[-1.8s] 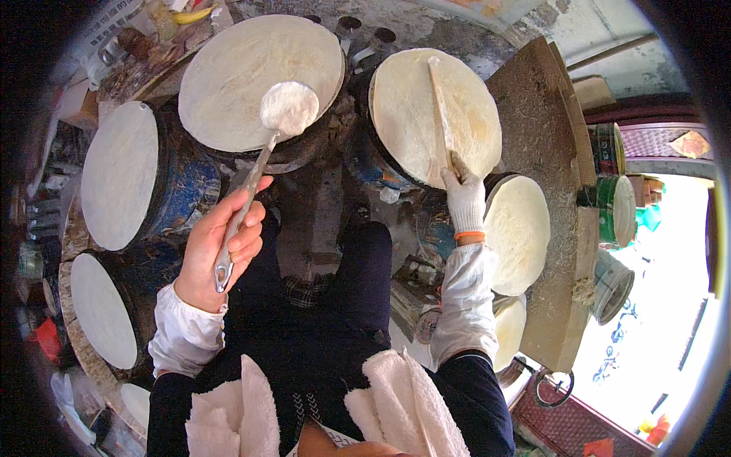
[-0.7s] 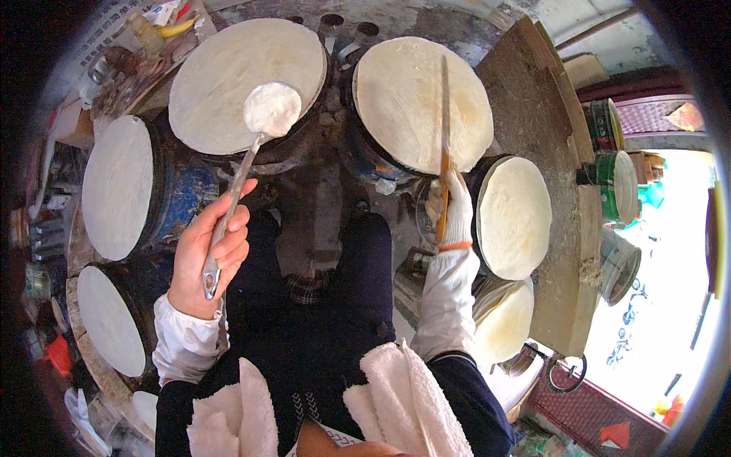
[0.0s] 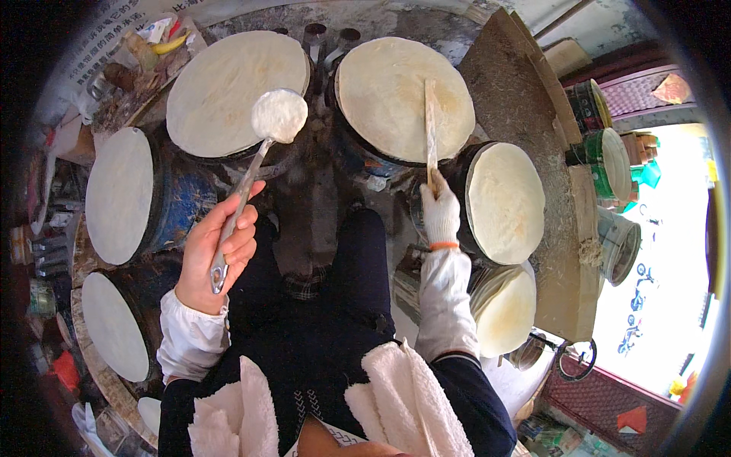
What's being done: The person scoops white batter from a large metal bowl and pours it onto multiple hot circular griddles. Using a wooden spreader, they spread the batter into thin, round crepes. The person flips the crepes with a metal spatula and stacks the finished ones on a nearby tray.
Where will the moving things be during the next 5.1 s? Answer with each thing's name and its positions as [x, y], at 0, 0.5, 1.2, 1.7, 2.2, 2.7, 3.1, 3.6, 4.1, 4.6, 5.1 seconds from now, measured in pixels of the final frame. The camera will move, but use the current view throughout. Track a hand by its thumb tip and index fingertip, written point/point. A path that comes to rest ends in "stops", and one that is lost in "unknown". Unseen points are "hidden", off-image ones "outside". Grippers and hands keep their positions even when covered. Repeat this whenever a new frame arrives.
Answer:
long-handled metal ladle: [252, 171] [373, 111] [406, 100] [379, 112] [361, 104] [362, 62] [319, 97] [314, 123] [316, 125] [392, 124] [381, 119]
flat wooden spreader stick: [432, 154] [452, 172] [435, 131] [441, 126] [427, 130] [438, 147] [414, 150] [441, 137] [403, 156] [440, 185] [432, 184]
left hand: [232, 198]/[263, 186] [367, 117]/[387, 122] [409, 121]/[407, 121] [383, 131]/[383, 130] [349, 116]/[365, 120] [339, 78]/[369, 81] [309, 104]/[329, 106] [300, 129]/[324, 131] [300, 135]/[323, 135] [394, 128]/[400, 135] [384, 133]/[386, 138]
right hand: [426, 185]/[436, 170] [443, 208]/[451, 193] [428, 159]/[433, 151] [439, 153]/[447, 144] [427, 187]/[432, 166] [432, 178]/[436, 166] [412, 191]/[421, 175] [431, 167]/[442, 153] [396, 196]/[407, 180] [427, 220]/[440, 206] [421, 220]/[429, 206]

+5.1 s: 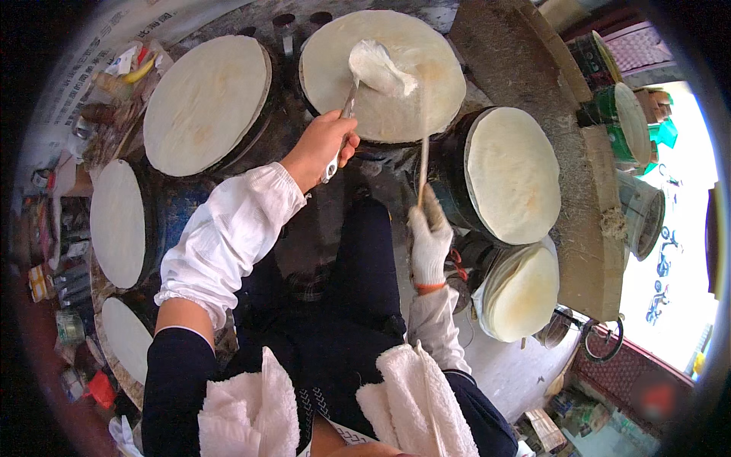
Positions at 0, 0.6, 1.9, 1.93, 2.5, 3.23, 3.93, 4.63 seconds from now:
long-handled metal ladle: [349, 103] [327, 106] [241, 128] [241, 132] [247, 177] [238, 180] [217, 213] [150, 306]
flat wooden spreader stick: [424, 166] [382, 127] [397, 148] [398, 149] [381, 147] [399, 132] [407, 166] [205, 144]
left hand: [354, 118]/[360, 123] [318, 110]/[337, 115] [221, 171]/[247, 147] [219, 170]/[247, 149] [224, 198]/[256, 188] [217, 202]/[247, 191] [195, 239]/[227, 221] [150, 318]/[158, 302]
right hand: [414, 209]/[424, 190] [378, 163]/[386, 147] [395, 193]/[409, 165] [397, 191]/[410, 163] [378, 196]/[392, 175] [397, 176]/[412, 153] [396, 216]/[412, 191] [228, 187]/[233, 166]

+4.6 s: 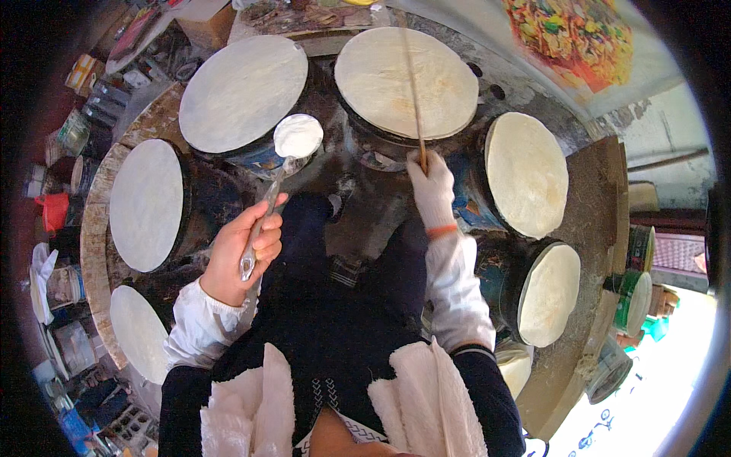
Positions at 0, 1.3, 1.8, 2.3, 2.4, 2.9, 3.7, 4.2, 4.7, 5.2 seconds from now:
long-handled metal ladle: [273, 191] [399, 176] [482, 212] [493, 230] [492, 231] [487, 234] [481, 228] [495, 244] [520, 281] [561, 332]
flat wooden spreader stick: [418, 120] [642, 296] hidden hidden hidden [540, 271] [507, 452] [512, 413] [514, 351] [531, 373]
thin round crepe: [405, 83] [590, 210] [534, 395] [527, 397] [536, 390] [536, 390] [536, 390] hidden hidden hidden
thin round crepe: [548, 294] [548, 294] [548, 294] [548, 294] [548, 294] [550, 296] [533, 392] [492, 382] [503, 386] [503, 386]
left hand: [263, 202]/[285, 195] [372, 186]/[390, 188] [462, 215]/[467, 217] [480, 231]/[483, 231] [481, 234]/[485, 236] [475, 237]/[480, 242] [469, 229]/[472, 230] [484, 247]/[486, 247] [515, 276]/[516, 289] [558, 337]/[552, 338]
right hand: [410, 165]/[421, 154] [623, 277]/[620, 277] [476, 419]/[475, 414] [461, 416]/[453, 416] [470, 408]/[464, 407] [520, 293]/[537, 296] [511, 434]/[509, 427] [460, 413]/[452, 410] [502, 375]/[509, 360] [517, 388]/[521, 377]

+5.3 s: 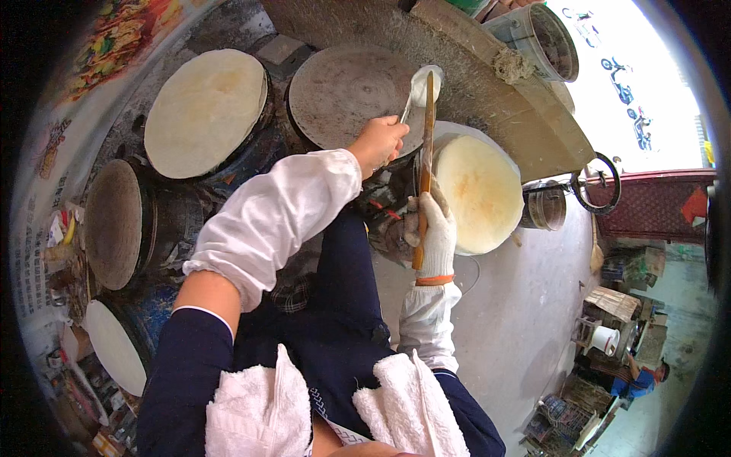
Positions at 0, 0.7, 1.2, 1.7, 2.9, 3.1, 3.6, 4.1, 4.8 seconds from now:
long-handled metal ladle: [407, 111] [338, 15] [230, 190] [216, 248] stops
flat wooden spreader stick: [426, 169] [399, 144] [418, 147] [376, 100] [355, 107] [388, 89] [372, 92] [388, 122] [323, 171]
left hand: [399, 126]/[396, 121] [333, 51]/[328, 42] [240, 239]/[236, 256] [227, 288]/[230, 288] stops
right hand: [423, 197]/[425, 179] [384, 155]/[394, 145] [406, 171]/[419, 157] [376, 120]/[385, 110] [373, 130]/[374, 116] [388, 111]/[393, 97] [384, 119]/[384, 102] [393, 146]/[394, 131] [310, 199]/[316, 191]

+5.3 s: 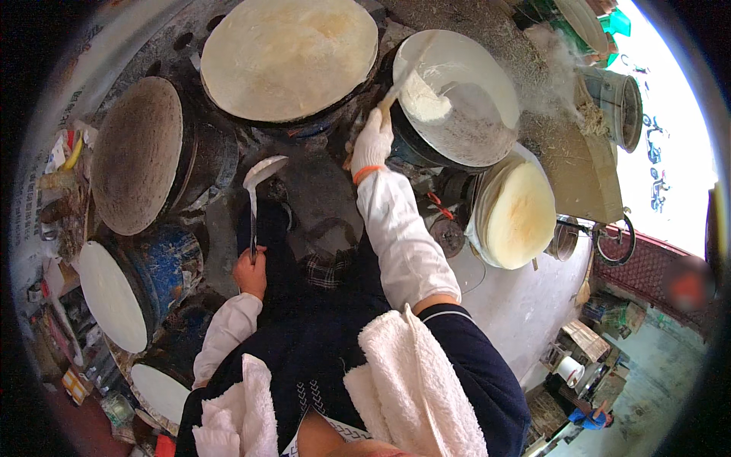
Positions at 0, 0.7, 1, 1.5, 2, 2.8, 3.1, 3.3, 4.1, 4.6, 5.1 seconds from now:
long-handled metal ladle: [254, 206] [262, 195] [273, 187] [275, 187] [274, 188] [273, 190] [272, 190] [281, 190] [370, 145] [426, 102] [414, 121]
flat wooden spreader stick: [391, 98] [427, 168] [468, 178] [445, 188] [507, 149] [513, 167] [482, 154] [480, 145] [488, 136] [474, 161] [452, 124]
left hand: [260, 248]/[262, 249] [265, 244]/[266, 244] [268, 238]/[269, 239] [272, 237]/[270, 239] [272, 238]/[267, 242] [270, 240]/[269, 241] [267, 239]/[266, 240] [278, 248]/[278, 247] [360, 176]/[366, 167] [429, 114]/[425, 120] [409, 117]/[422, 126]
right hand: [383, 114]/[385, 109] [416, 198]/[424, 182] [455, 209]/[456, 195] [454, 226]/[458, 209] [494, 177]/[505, 165] [491, 184]/[506, 173] [460, 175]/[482, 158] [468, 161]/[488, 141] [471, 157]/[483, 140] [458, 189]/[467, 174] [444, 149]/[457, 131]

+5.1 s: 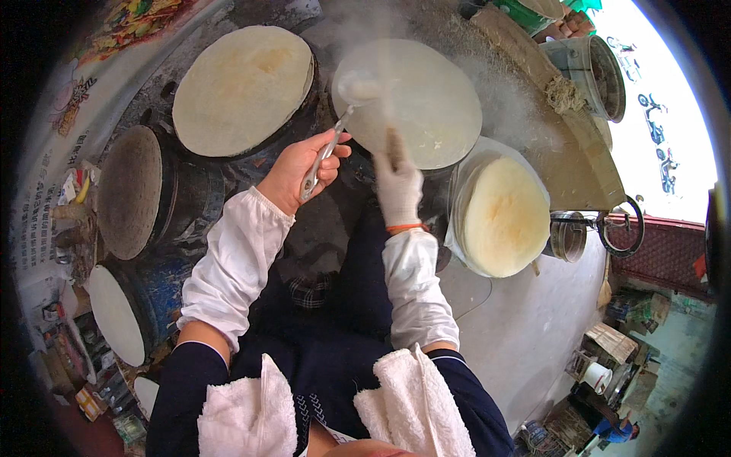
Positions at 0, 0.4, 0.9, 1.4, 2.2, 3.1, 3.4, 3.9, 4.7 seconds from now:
long-handled metal ladle: [336, 131] [347, 98] [445, 78] [417, 61] [347, 71] [167, 282] [168, 274] [220, 244] [230, 248]
flat wooden spreader stick: [389, 128] [401, 168] [467, 136] [453, 119] [435, 122] [195, 147] [251, 21] [609, 270] hidden
thin round crepe: [242, 90] [242, 90] [242, 90] [242, 90] [242, 90] [247, 86] [251, 46] [556, 173] [511, 216]
left hand: [328, 129]/[348, 136] [349, 96]/[365, 103] [449, 88]/[445, 94] [423, 74]/[419, 79] [339, 78]/[362, 86] [173, 314]/[183, 300] [173, 305]/[184, 292] [210, 283]/[226, 270] [215, 292]/[233, 277]
right hand: [384, 155]/[398, 135] [400, 200]/[413, 174] [458, 155]/[469, 143] [444, 132]/[452, 123] [428, 141]/[445, 127] [236, 147]/[231, 129] [267, 53]/[283, 42] [580, 255]/[576, 249] [517, 278]/[511, 285]

